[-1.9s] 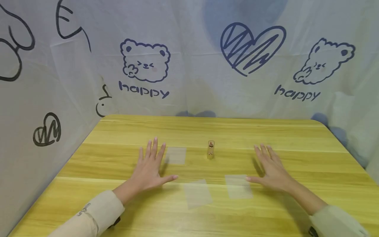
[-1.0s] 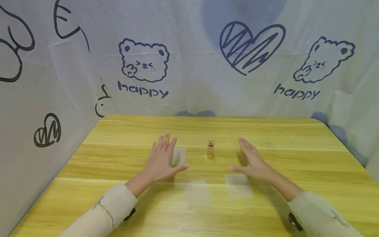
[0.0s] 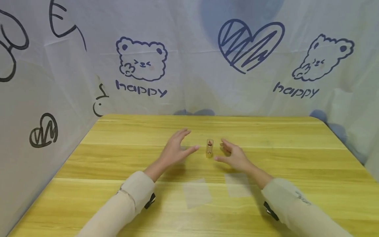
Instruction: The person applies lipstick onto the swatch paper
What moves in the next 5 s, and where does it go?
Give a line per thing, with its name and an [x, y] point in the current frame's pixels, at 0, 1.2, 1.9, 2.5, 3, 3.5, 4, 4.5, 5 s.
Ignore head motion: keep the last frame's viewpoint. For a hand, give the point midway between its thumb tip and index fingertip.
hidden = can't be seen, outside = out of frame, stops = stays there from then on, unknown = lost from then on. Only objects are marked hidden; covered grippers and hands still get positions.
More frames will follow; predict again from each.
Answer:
red lipstick in metallic tube: [209, 150] [210, 150] [210, 150] [211, 151] [214, 156] [216, 160] [216, 162] [213, 163] [213, 162]
clear lipstick cap: [210, 144] [210, 143] [210, 143] [208, 144] [207, 151] [209, 157] [208, 161] [205, 162] [205, 162]
left hand: [193, 138] [208, 140] [209, 140] [207, 141] [205, 149] [205, 155] [203, 160] [204, 160] [208, 161]
right hand: [216, 146] [207, 152] [206, 152] [208, 152] [213, 156] [217, 160] [218, 162] [215, 161] [214, 161]

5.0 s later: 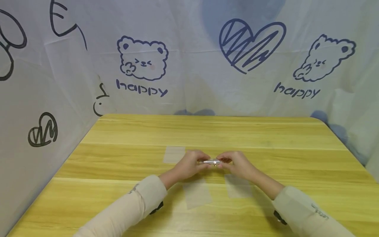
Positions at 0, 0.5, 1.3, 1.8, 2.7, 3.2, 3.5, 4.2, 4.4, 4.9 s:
red lipstick in metallic tube: [214, 163] [214, 163] [215, 163] [216, 162] [220, 161] [227, 157] [228, 153] stops
clear lipstick cap: [205, 162] [206, 163] [206, 162] [206, 162] [205, 160] [209, 152] [211, 146] stops
left hand: [209, 161] [209, 163] [209, 162] [209, 162] [206, 159] [208, 151] [210, 145] stops
right hand: [214, 161] [215, 162] [215, 162] [215, 161] [221, 161] [227, 158] [228, 156] stops

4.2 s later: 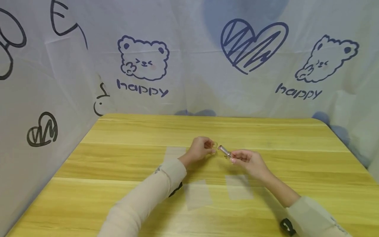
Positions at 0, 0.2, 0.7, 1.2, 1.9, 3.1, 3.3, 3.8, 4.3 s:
red lipstick in metallic tube: [227, 153] [227, 153] [227, 152] [226, 154] [216, 160] [211, 165] stops
left hand: [213, 147] [213, 147] [212, 145] [211, 138] [210, 151] [210, 160] stops
right hand: [227, 156] [227, 155] [228, 155] [225, 156] [216, 162] [207, 169] [205, 168] stops

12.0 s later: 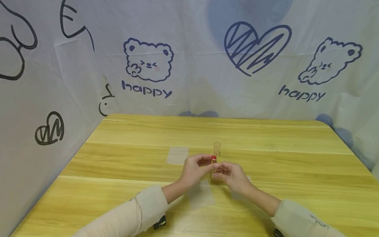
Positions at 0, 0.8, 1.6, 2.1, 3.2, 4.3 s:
red lipstick in metallic tube: [214, 166] [214, 166] [214, 168] [215, 164] [213, 162] [204, 153]
left hand: [214, 159] [213, 159] [214, 161] [209, 155] [177, 147] [172, 154]
right hand: [211, 170] [210, 168] [210, 170] [212, 168] [210, 166] [205, 157]

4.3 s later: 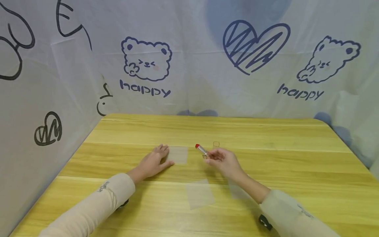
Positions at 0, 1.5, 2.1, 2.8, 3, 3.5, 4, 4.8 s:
red lipstick in metallic tube: [203, 152] [183, 144] [180, 146] [177, 147] stops
right hand: [204, 157] [182, 142] [178, 143] [175, 144] stops

